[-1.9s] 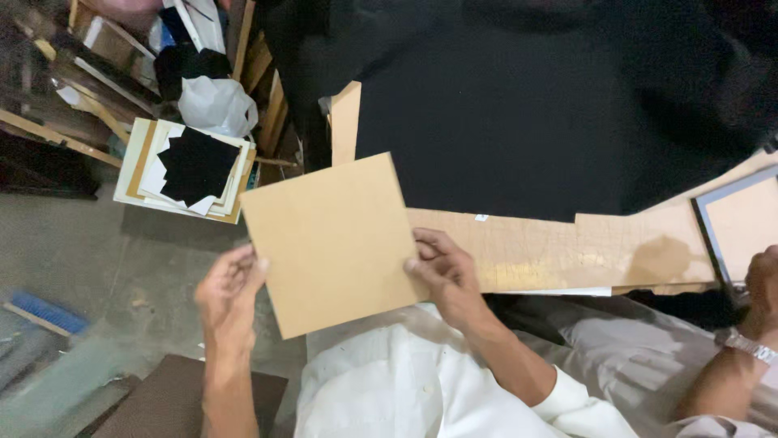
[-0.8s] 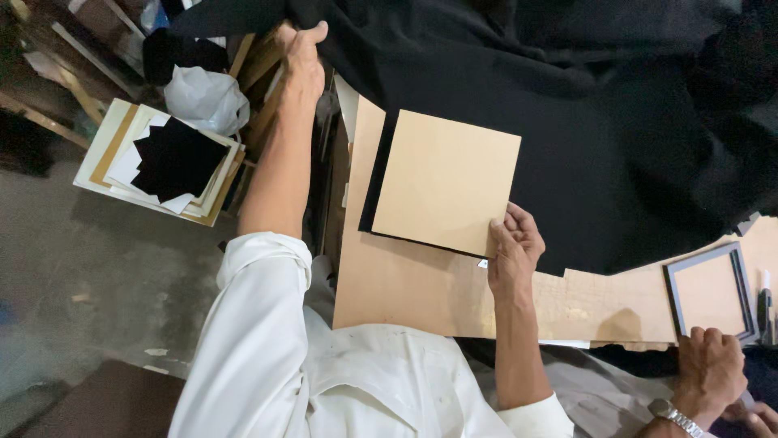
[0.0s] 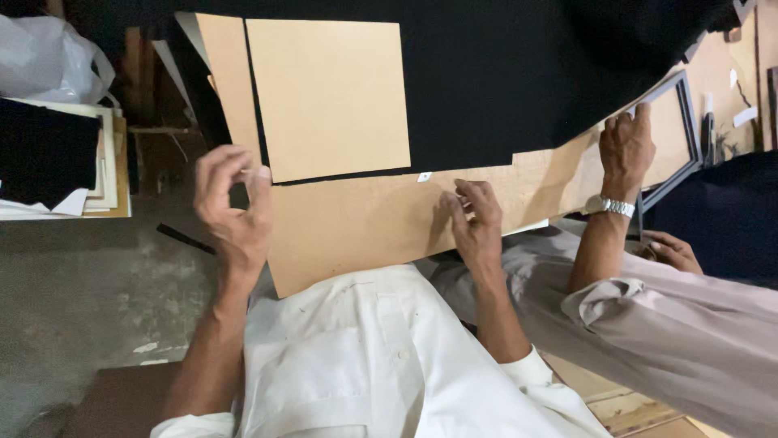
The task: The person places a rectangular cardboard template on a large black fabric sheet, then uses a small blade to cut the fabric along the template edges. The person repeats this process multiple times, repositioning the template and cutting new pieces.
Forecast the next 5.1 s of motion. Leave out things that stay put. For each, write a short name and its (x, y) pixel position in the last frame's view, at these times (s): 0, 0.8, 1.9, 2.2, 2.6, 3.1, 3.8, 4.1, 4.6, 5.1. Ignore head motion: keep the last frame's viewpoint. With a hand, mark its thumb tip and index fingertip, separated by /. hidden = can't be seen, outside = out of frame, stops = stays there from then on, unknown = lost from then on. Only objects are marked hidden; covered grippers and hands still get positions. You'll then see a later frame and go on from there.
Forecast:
small metal blade: (424, 176) hidden (400, 119) (400, 118) (399, 118) (471, 120) (469, 105) (412, 41) (238, 3) (232, 9)
left hand: (261, 174)/(252, 160) (277, 179)/(272, 167) (248, 123)/(258, 101) (245, 120)/(253, 94) (247, 119)/(254, 94) (289, 109)/(274, 81) (371, 153)/(337, 57) (378, 149)/(320, 52) (385, 128)/(290, 47) (385, 125)/(299, 53)
right hand: (452, 199)/(456, 183) (430, 203)/(425, 189) (406, 133)/(407, 131) (405, 134)/(408, 133) (404, 135)/(408, 133) (471, 118)/(481, 111) (466, 117)/(471, 108) (411, 55)/(415, 44) (259, 3)/outside (255, 8)/(240, 0)

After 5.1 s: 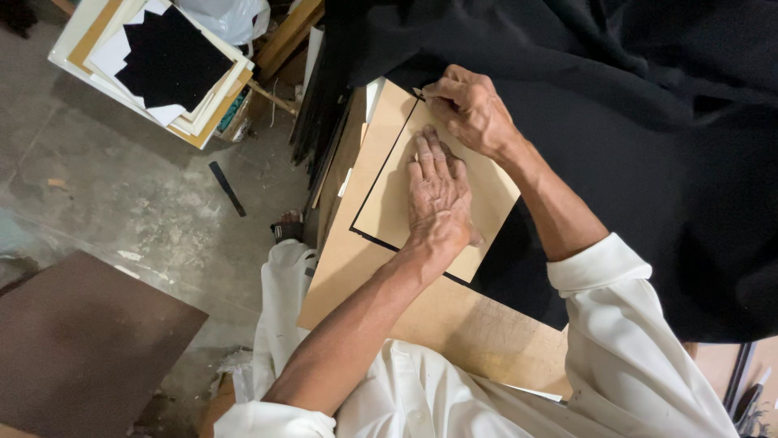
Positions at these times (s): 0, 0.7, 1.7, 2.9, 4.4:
tan cardboard template: (438, 192) (442, 190) (444, 194) (438, 201) (443, 209)
small metal blade: (418, 92) (418, 95) (531, 171) (534, 177) (453, 314)
left hand: (477, 243)/(444, 149) (479, 244)/(446, 149) (479, 244)/(444, 154) (439, 277)/(497, 188) (476, 208)/(478, 142)
right hand: (434, 100)/(427, 88) (434, 101)/(429, 100) (541, 174)/(538, 175) (527, 185)/(531, 178) (528, 287)/(546, 274)

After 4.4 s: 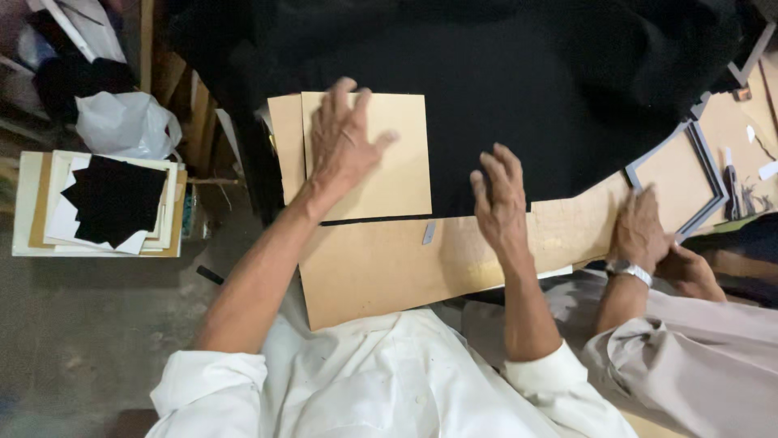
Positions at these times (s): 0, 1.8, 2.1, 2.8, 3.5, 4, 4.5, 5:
tan cardboard template: (368, 156) (361, 140) (366, 142) stops
large black fabric sheet: (498, 79) (485, 20) (534, 98) (534, 98) (481, 8) (463, 2) (447, 11) (446, 24)
small metal blade: (429, 232) (429, 232) (429, 232) (433, 203) (436, 170) (376, 78) (305, 48) (303, 52)
square black fabric piece: hidden (360, 206) (361, 209) (362, 169) (356, 144) stops
left hand: (396, 142)/(363, 91) outside (298, 88)/(274, 57) (337, 203)/(316, 181) (284, 46)/(280, 20) (280, 11)/outside (282, 16)/(296, 23) (289, 34)/(302, 31)
right hand: (474, 177)/(482, 159) (338, 136)/(356, 90) (441, 159)/(445, 136) (442, 245)/(427, 231) (442, 185)/(439, 173) (389, 92)/(387, 82) (326, 63)/(316, 51) (323, 66)/(315, 57)

